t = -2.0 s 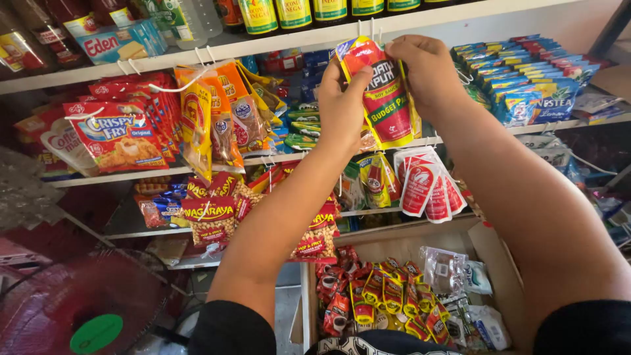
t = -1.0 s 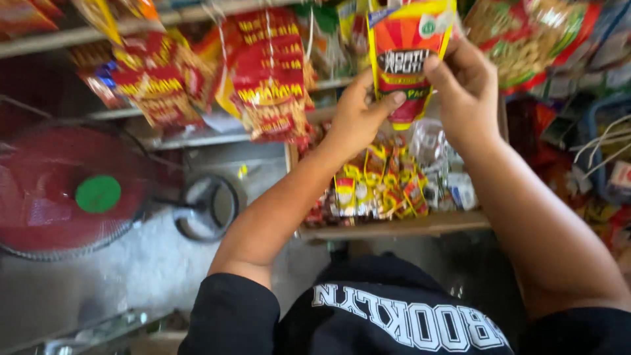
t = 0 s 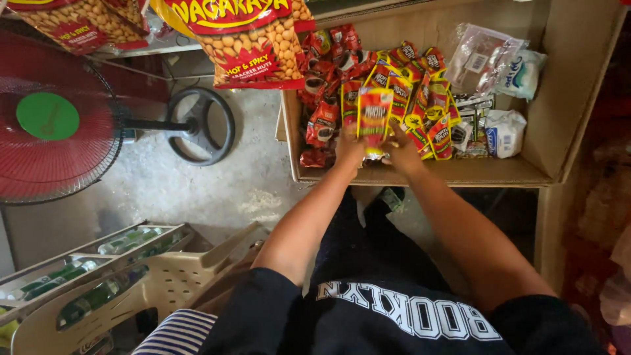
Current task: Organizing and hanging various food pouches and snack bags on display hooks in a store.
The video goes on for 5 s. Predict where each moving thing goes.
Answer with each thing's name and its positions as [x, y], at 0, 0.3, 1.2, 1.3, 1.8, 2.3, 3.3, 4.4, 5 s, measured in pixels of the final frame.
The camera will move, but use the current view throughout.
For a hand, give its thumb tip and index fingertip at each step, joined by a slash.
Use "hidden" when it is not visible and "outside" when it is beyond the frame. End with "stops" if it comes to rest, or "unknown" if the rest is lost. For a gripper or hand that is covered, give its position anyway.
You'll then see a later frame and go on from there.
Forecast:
red and yellow Datu Puti pouch: [374, 116] [373, 97] hidden hidden hidden hidden hidden hidden hidden
left hand: [366, 139]/[357, 126] [368, 125]/[367, 114] [416, 33]/[434, 28] outside unknown
right hand: [382, 146]/[390, 121] [379, 132]/[382, 115] [429, 35]/[432, 28] outside unknown

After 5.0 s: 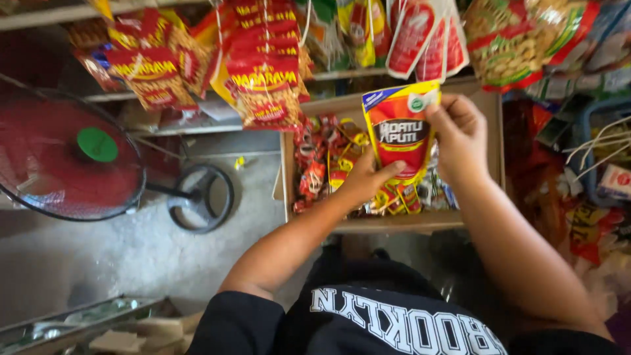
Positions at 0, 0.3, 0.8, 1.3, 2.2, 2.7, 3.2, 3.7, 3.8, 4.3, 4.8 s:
red and yellow Datu Puti pouch: [401, 133] [384, 167] [374, 164] [375, 150] hidden hidden hidden hidden hidden hidden hidden
left hand: [404, 163]/[400, 142] [389, 186]/[383, 174] [372, 186]/[363, 172] [376, 174]/[379, 171] [380, 28]/[387, 23] outside outside outside outside outside outside
right hand: [430, 107]/[430, 105] [394, 177]/[402, 155] [376, 194]/[379, 173] [378, 177]/[374, 171] [387, 31]/[381, 20] outside outside outside outside outside outside

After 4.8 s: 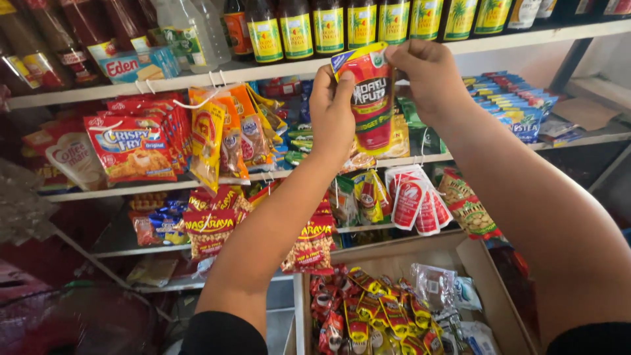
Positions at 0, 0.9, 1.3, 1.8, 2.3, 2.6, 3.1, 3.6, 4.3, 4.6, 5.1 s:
red and yellow Datu Puti pouch: [368, 99] [402, 280] [382, 325] [387, 302] [387, 302] hidden hidden hidden hidden hidden hidden
red and yellow Datu Puti pouch: hidden hidden hidden hidden hidden hidden [347, 119] [349, 112] [353, 115] [354, 114] [358, 101]
left hand: [349, 75]/[352, 73] [414, 309]/[410, 291] [399, 348]/[389, 332] [387, 338]/[378, 326] [388, 331]/[389, 328] [383, 293]/[386, 291] [354, 168]/[355, 165] [338, 113]/[326, 105] [341, 107]/[330, 101] [340, 103]/[335, 99] [340, 85]/[337, 85]
right hand: [391, 51]/[392, 62] [415, 271]/[413, 266] [400, 351]/[394, 331] [392, 341]/[389, 329] [390, 333]/[385, 329] [387, 293]/[381, 291] [365, 165]/[361, 160] [355, 103]/[358, 95] [355, 92]/[355, 91] [356, 84]/[356, 87] [362, 64]/[368, 72]

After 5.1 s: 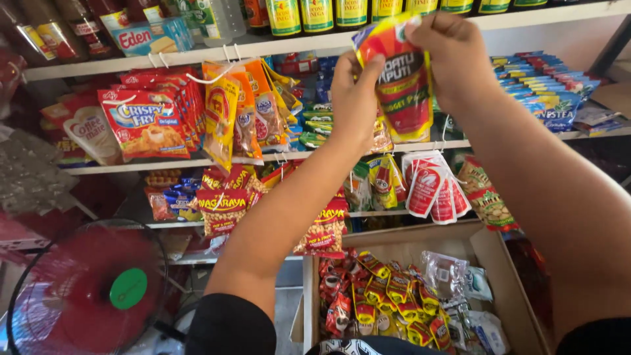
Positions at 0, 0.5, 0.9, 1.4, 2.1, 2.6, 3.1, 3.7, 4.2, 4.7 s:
red and yellow Datu Puti pouch: [399, 79] [440, 131] [446, 235] [403, 321] [377, 303] [377, 303] hidden hidden hidden hidden
red and yellow Datu Puti pouch: hidden [376, 117] [376, 117] [376, 117] [376, 117] [376, 117] [376, 117] [372, 91] [371, 95] [379, 88]
left hand: [378, 57]/[374, 58] [438, 159]/[434, 140] [444, 260]/[434, 240] [408, 337]/[400, 330] [384, 330]/[380, 324] [389, 312]/[391, 311] [391, 206]/[393, 206] [365, 89]/[345, 80] [363, 73]/[361, 82] [370, 56]/[371, 59]

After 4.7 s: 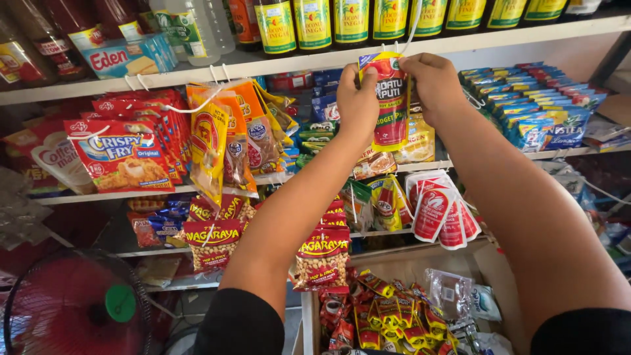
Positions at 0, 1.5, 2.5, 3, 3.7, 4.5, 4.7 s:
red and yellow Datu Puti pouch: [387, 102] [434, 166] outside [379, 346] [384, 337] stops
left hand: [372, 69]/[374, 72] [410, 136]/[411, 133] outside [384, 348]/[376, 344] [382, 341]/[373, 334] [391, 145]/[387, 136] unknown
right hand: [403, 60]/[400, 65] [459, 134]/[463, 129] outside [398, 353]/[394, 337] outside/[381, 351] [391, 155]/[383, 150] [401, 69]/[385, 71]

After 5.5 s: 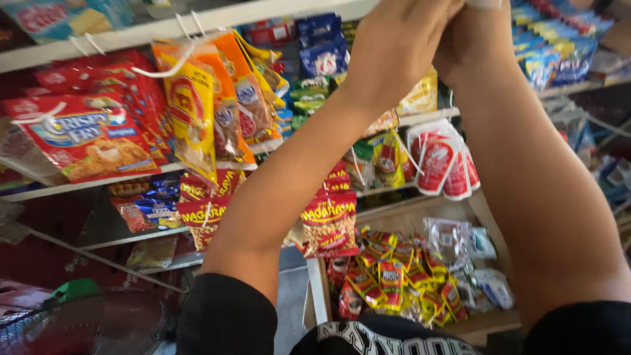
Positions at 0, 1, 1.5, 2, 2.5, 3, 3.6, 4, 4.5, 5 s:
white wire display hook: hidden [598, 218] outside outside outside outside hidden hidden hidden hidden
red and white Silver Swan pouch: [436, 165] [436, 165] [436, 165] [436, 165] [436, 165] [436, 165] [463, 170] [480, 180] [508, 200] [505, 235]
left hand: [446, 17]/outside [517, 287]/[518, 279] [589, 280]/[584, 274] [616, 275]/[613, 264] [612, 259]/[611, 254] [511, 225]/[508, 220] [455, 174]/[437, 165] [477, 184]/[465, 183] [504, 206]/[488, 201] [505, 260]/[487, 248]

